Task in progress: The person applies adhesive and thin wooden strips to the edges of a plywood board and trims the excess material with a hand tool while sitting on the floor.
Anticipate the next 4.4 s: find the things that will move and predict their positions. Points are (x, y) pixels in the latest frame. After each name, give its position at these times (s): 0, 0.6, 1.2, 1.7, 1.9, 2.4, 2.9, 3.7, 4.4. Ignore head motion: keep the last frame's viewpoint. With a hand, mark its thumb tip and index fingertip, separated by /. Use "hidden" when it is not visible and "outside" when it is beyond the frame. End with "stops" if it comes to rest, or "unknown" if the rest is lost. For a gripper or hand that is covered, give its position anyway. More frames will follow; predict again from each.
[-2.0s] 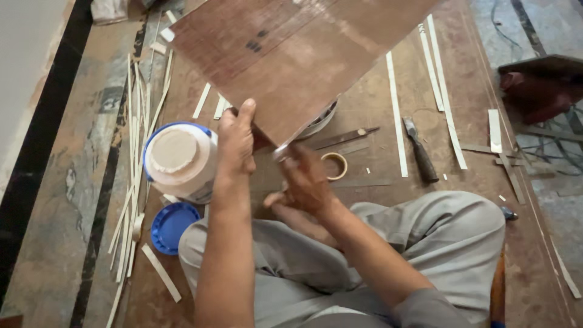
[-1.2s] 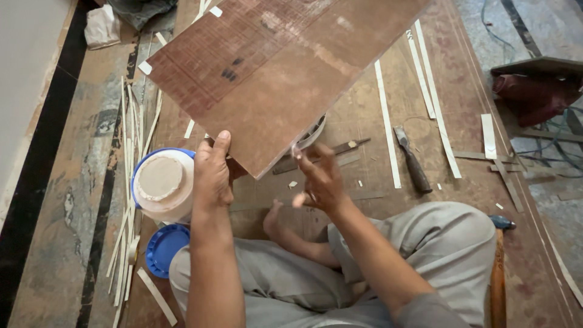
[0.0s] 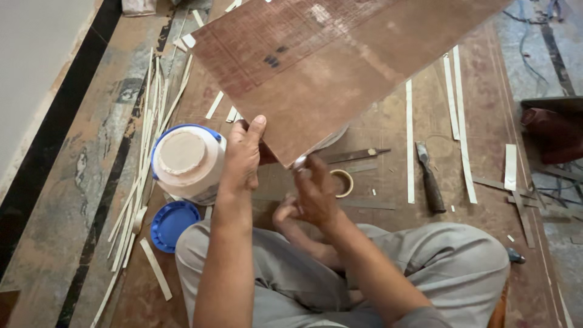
brown plywood board: (332, 56) (334, 57) (347, 42) (343, 52) (341, 51) (336, 45) (342, 40) (338, 51) (332, 57)
left hand: (259, 117)/(264, 109) (262, 118)/(267, 112) (270, 119)/(269, 116) (257, 120)/(257, 113) (257, 121)/(258, 112) (249, 120)/(248, 103) (257, 116)/(255, 109) (250, 123)/(246, 106) (243, 131)/(245, 121)
right hand: (274, 212)/(296, 162) (289, 204)/(314, 156) (334, 192)/(355, 143) (437, 105)/(451, 66) (405, 116)/(438, 79) (483, 59)/(515, 38) (399, 110)/(436, 68) (322, 172)/(345, 123) (473, 72)/(501, 42)

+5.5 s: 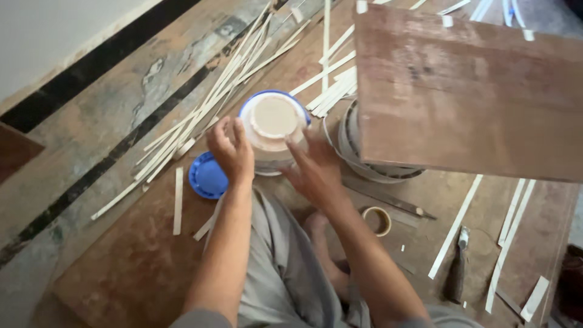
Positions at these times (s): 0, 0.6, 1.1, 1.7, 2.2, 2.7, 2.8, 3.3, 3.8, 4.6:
brown plywood board: (474, 91) (474, 91) (474, 91) (474, 91) (569, 157) (574, 158) (571, 148) (529, 152) stops
blue plastic jar lid: (209, 175) (224, 168) (221, 100) (295, 129) (290, 126) stops
long brown edging strip: (397, 264) (397, 264) (397, 264) (397, 264) (397, 264) (397, 264) (397, 264) (412, 248) (360, 220) (437, 291)
left hand: (238, 121)/(227, 120) (208, 151)/(192, 145) (223, 123)/(216, 117) (302, 159)/(306, 138) (419, 164)/(431, 149) (377, 117)/(375, 117) (373, 104)/(372, 105) (343, 194)/(341, 185) (327, 178)/(329, 173) (327, 189)/(317, 185)
right hand: (283, 171)/(290, 141) (301, 179)/(307, 160) (372, 255)/(390, 243) (386, 263)/(414, 251) outside/(467, 316) outside outside/(484, 326) (432, 271)/(449, 251) (405, 270)/(422, 249) outside

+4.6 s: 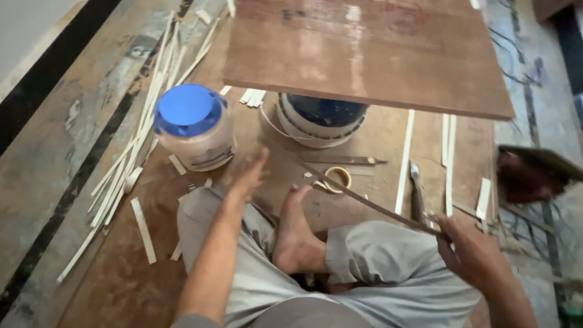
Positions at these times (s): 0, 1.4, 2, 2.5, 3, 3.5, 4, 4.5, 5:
brown plywood board: (360, 47) (360, 47) (394, 36) (399, 35) (388, 42) (371, 49) (361, 42) (364, 40) (367, 38)
long brown edging strip: (369, 202) (377, 120) (359, 102) (358, 100) (356, 104) (360, 106) (367, 103) (363, 105) (348, 100)
left hand: (263, 156)/(256, 159) (241, 84)/(220, 85) (242, 78)/(224, 74) (244, 74)/(224, 74) (240, 82)/(221, 84) (234, 80)/(223, 81) (232, 90)/(226, 90) (238, 85)/(233, 81) (230, 89)/(225, 81)
right hand: (440, 240)/(437, 219) (469, 156)/(472, 153) (474, 115)/(483, 105) (509, 128)/(534, 130) (511, 126)/(534, 127) (495, 129)/(516, 128) (504, 118)/(536, 117) (503, 119)/(532, 117) (508, 123)/(523, 117)

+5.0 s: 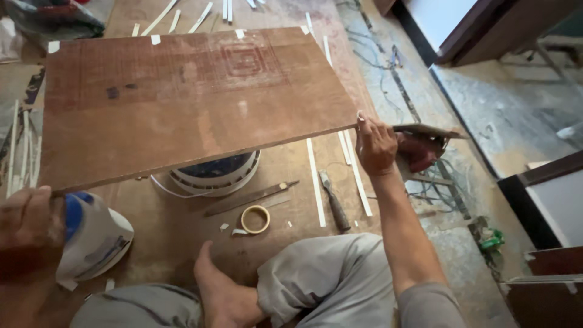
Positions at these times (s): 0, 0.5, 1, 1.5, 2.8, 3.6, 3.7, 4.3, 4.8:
brown plywood board: (196, 98) (213, 96) (216, 101) (215, 103) (212, 109) (215, 104) stops
long brown edging strip: (210, 159) (230, 157) (232, 159) (230, 163) (234, 165) (243, 155) (245, 156) (244, 150) (240, 154)
left hand: (73, 198)/(59, 194) (85, 202)/(60, 194) (73, 203)/(65, 201) (77, 204)/(59, 201) (225, 175)/(227, 155) (242, 160)/(246, 146) (241, 160)/(245, 147) (244, 155)/(246, 143) (239, 157)/(243, 144)
right hand: (358, 120)/(362, 114) (366, 131)/(392, 116) (364, 127)/(389, 117) (365, 133)/(394, 120) (257, 164)/(252, 155) (353, 129)/(394, 92) (366, 123)/(408, 95) (289, 145)/(338, 97) (334, 139)/(367, 109)

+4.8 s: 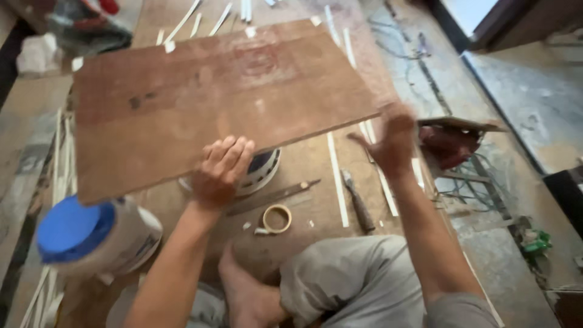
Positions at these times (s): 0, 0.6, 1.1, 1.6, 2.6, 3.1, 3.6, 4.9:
brown plywood board: (220, 102) (203, 105) (187, 117) (191, 112) (187, 111) (206, 106) (205, 105) (208, 127)
long brown edging strip: (246, 153) (251, 155) (237, 169) (231, 171) (225, 170) (231, 163) (231, 162) (225, 161)
left hand: (244, 156)/(248, 142) (246, 160)/(246, 144) (212, 182)/(187, 171) (86, 214)/(26, 204) (91, 228)/(60, 215) (87, 215)/(77, 208) (86, 211)/(70, 201) (82, 198)/(74, 199)
right hand: (347, 135)/(382, 102) (280, 151)/(275, 143) (278, 153)/(272, 150) (280, 153)/(274, 152) (275, 155)/(271, 151) (375, 119)/(381, 111) (373, 122)/(378, 119) (382, 125)/(412, 110)

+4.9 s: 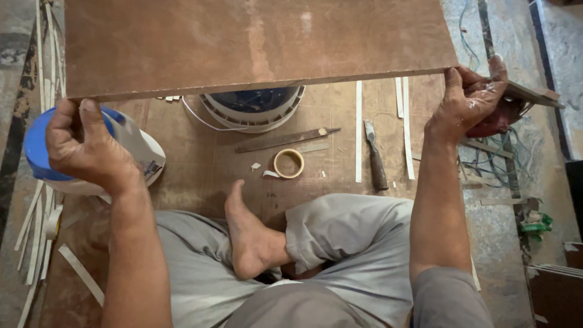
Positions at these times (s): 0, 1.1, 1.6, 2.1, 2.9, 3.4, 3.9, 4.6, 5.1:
brown plywood board: (255, 32) (272, 10) (272, 10) outside outside outside outside outside outside
long brown edging strip: (264, 84) (267, 78) (267, 78) (324, 52) (353, 48) (358, 46) (352, 48) (343, 49) (338, 50)
short brown strip offcut: (312, 147) (313, 147) (422, 111) (476, 66) (478, 69) (480, 70) (480, 70) (476, 67) (483, 64)
left hand: (90, 102)/(81, 101) (90, 99)/(52, 100) (298, 114)/(288, 100) (442, 56)/(455, 36) (444, 53)/(455, 38) (446, 53)/(459, 39) (446, 53)/(459, 38) (455, 53)/(467, 38) (462, 50)/(471, 37)
right hand: (450, 71)/(495, 56) (321, 146)/(316, 136) (412, 113)/(420, 104) (447, 68)/(463, 68) (454, 72)/(465, 70) (442, 74)/(472, 66) (438, 74)/(472, 65) (435, 74)/(472, 62) (446, 74)/(476, 62)

